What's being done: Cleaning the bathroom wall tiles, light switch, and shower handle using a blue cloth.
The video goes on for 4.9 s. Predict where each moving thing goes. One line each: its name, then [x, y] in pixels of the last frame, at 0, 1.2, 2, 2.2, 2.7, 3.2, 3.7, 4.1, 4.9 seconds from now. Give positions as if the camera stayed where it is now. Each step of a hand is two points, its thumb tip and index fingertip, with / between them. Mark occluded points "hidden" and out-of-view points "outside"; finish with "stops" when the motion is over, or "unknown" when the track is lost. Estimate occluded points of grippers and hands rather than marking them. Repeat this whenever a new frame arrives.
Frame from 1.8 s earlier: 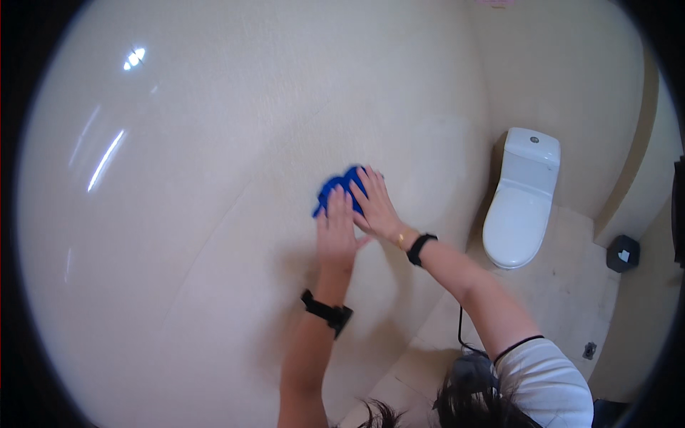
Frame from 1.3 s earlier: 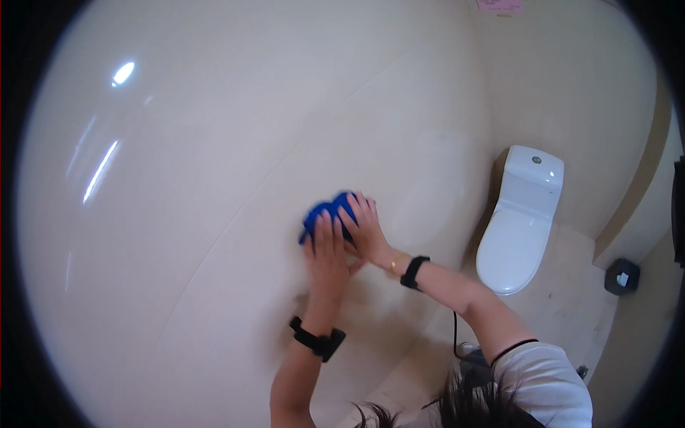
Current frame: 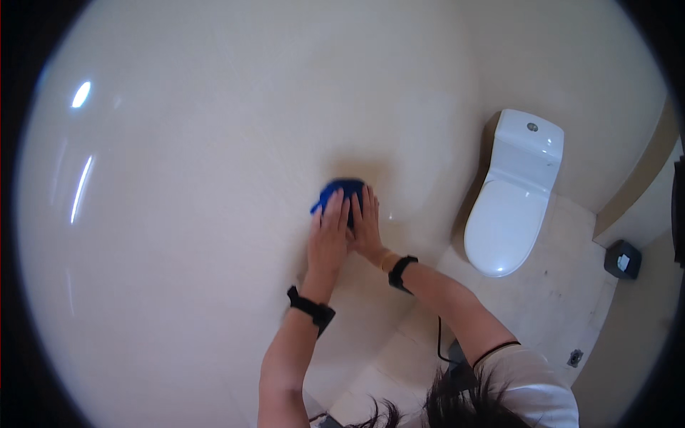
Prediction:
blue cloth: [341, 199] [331, 19] [329, 200] [328, 220] [400, 136] [383, 18] [376, 99] outside [308, 12]
left hand: [352, 238]/[342, 201] [365, 59]/[340, 15] [352, 242]/[332, 197] [348, 264]/[333, 219] [407, 168]/[407, 131] [407, 54]/[391, 19] [403, 131]/[377, 93] [392, 21]/outside [356, 51]/[318, 9]
right hand: [339, 225]/[352, 195] [335, 51]/[345, 18] [328, 222]/[335, 193] [328, 245]/[335, 217] [390, 155]/[404, 139] [388, 43]/[396, 22] [375, 120]/[380, 90] [360, 14]/outside [315, 46]/[317, 10]

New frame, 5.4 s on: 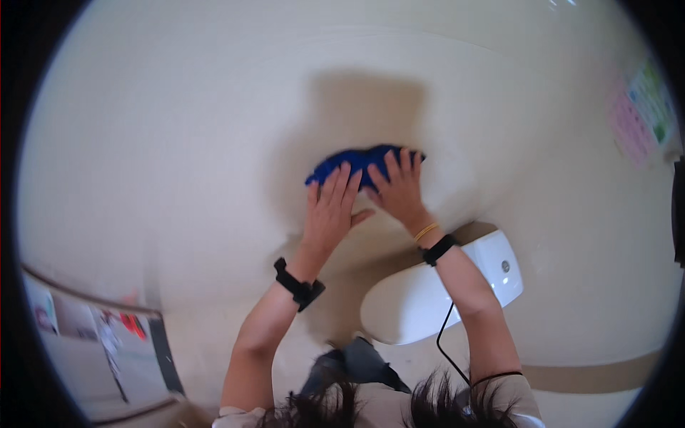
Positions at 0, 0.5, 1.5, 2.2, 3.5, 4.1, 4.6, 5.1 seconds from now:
blue cloth: [363, 165] [346, 179] [271, 219] [270, 217] [275, 232] [363, 216] [378, 162] [419, 169]
left hand: [371, 210]/[356, 169] [365, 192]/[331, 180] [287, 221]/[266, 223] [290, 214]/[271, 224] [294, 221]/[279, 235] [382, 203]/[367, 217] [392, 167]/[373, 169] [424, 186]/[414, 172]
right hand: [365, 185]/[367, 162] [364, 187]/[345, 177] [290, 226]/[269, 223] [289, 224]/[270, 226] [284, 237]/[271, 239] [372, 220]/[355, 226] [400, 168]/[382, 168] [436, 173]/[422, 169]

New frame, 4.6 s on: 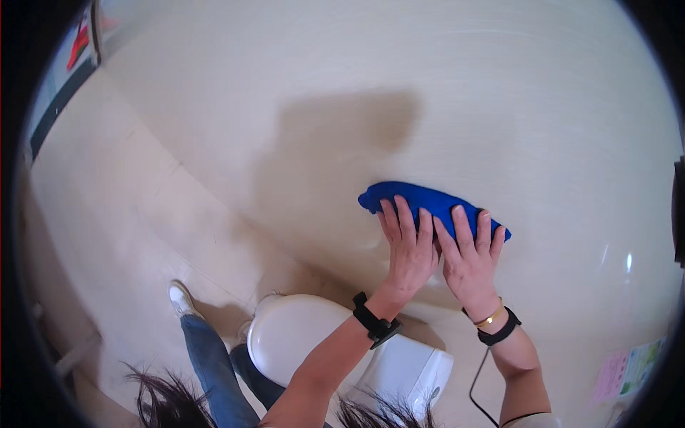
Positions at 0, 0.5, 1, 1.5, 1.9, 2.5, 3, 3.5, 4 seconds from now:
blue cloth: [431, 209] [444, 260] [504, 258] [567, 285] [544, 270] [573, 276] [482, 259] [569, 268] [360, 173]
left hand: [432, 230]/[419, 209] [426, 279]/[439, 259] [473, 278]/[509, 268] [543, 303]/[571, 296] [521, 290]/[549, 280] [548, 289]/[574, 287] [459, 269]/[485, 266] [549, 267]/[574, 274] [316, 155]/[360, 168]
right hand: [446, 245]/[430, 221] [452, 283]/[449, 266] [481, 264]/[508, 264] [538, 288]/[564, 294] [518, 274]/[542, 277] [542, 277]/[569, 284] [450, 258]/[482, 265] [544, 263]/[569, 273] [321, 161]/[361, 177]

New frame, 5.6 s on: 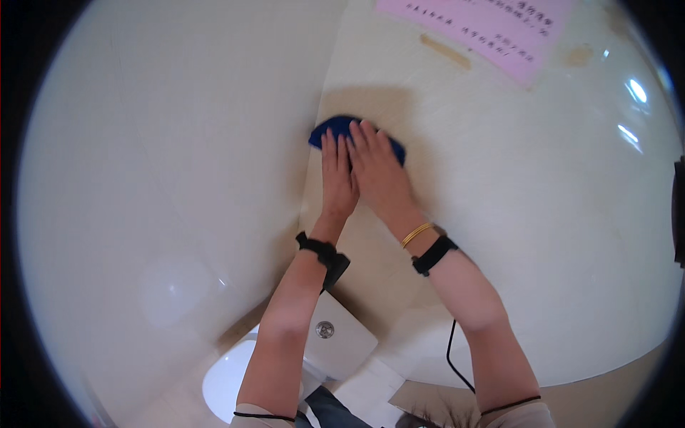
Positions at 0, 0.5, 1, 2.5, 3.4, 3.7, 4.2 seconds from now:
blue cloth: [355, 139] [385, 152] outside outside [611, 74] [611, 103] [645, 92]
left hand: [357, 162]/[345, 134] [400, 172]/[389, 146] [457, 18]/[437, 3] [585, 13]/outside [602, 97]/[615, 69] [595, 125]/[606, 98] [641, 115]/[654, 97]
right hand: [360, 164]/[356, 134] [386, 167]/[375, 147] [457, 6]/outside unknown

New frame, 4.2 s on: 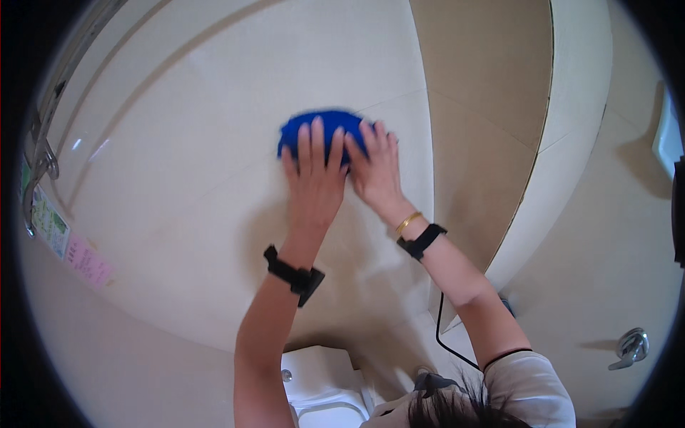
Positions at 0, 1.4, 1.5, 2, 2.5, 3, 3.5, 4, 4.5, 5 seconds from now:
blue cloth: [329, 135] [313, 280] [289, 298] [315, 294] [422, 234] [434, 203] [493, 169] [475, 263] [500, 210] [513, 206]
left hand: [346, 169]/[340, 133] [296, 293]/[314, 282] [270, 310]/[287, 299] [302, 307]/[316, 296] [406, 255]/[424, 241] [414, 213]/[420, 196] [477, 186]/[463, 149] [470, 289]/[464, 257] [492, 247]/[501, 218] [504, 256]/[512, 218]
right hand: [357, 165]/[348, 139] [302, 296]/[316, 283] [277, 314]/[289, 300] [301, 310]/[317, 297] [403, 252]/[425, 242] [433, 228]/[435, 205] [482, 193]/[477, 155] [473, 281]/[464, 259] [488, 240]/[502, 219] [500, 229]/[520, 203]

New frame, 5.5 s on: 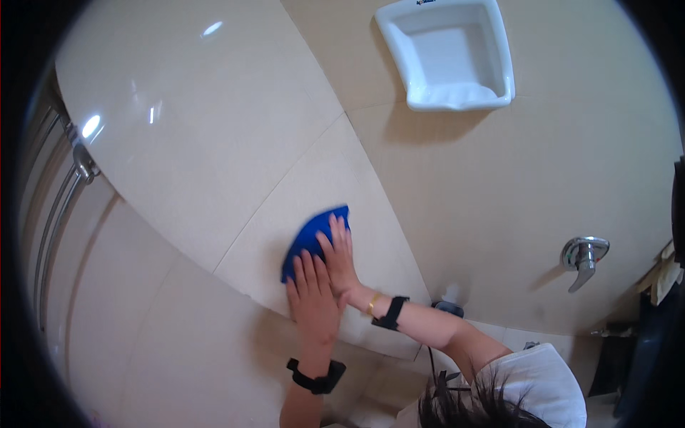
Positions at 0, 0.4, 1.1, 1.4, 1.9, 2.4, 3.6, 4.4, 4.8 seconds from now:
blue cloth: [316, 240] [311, 157] [376, 256] [366, 304] [306, 291] [340, 305] [497, 145] [441, 246] [511, 199]
left hand: [342, 288]/[310, 255] [341, 208]/[314, 167] [386, 299]/[376, 263] [374, 342]/[367, 311] [333, 337]/[310, 305] [359, 342]/[342, 313] [517, 207]/[491, 142] [447, 267]/[424, 245] [529, 233]/[511, 195]
right hand: [310, 255]/[312, 230] [310, 173]/[317, 150] [369, 268]/[381, 252] [354, 314]/[373, 299] [303, 306]/[310, 286] [331, 316]/[341, 299] [509, 163]/[511, 142] [450, 264]/[440, 247] [512, 226]/[514, 206]

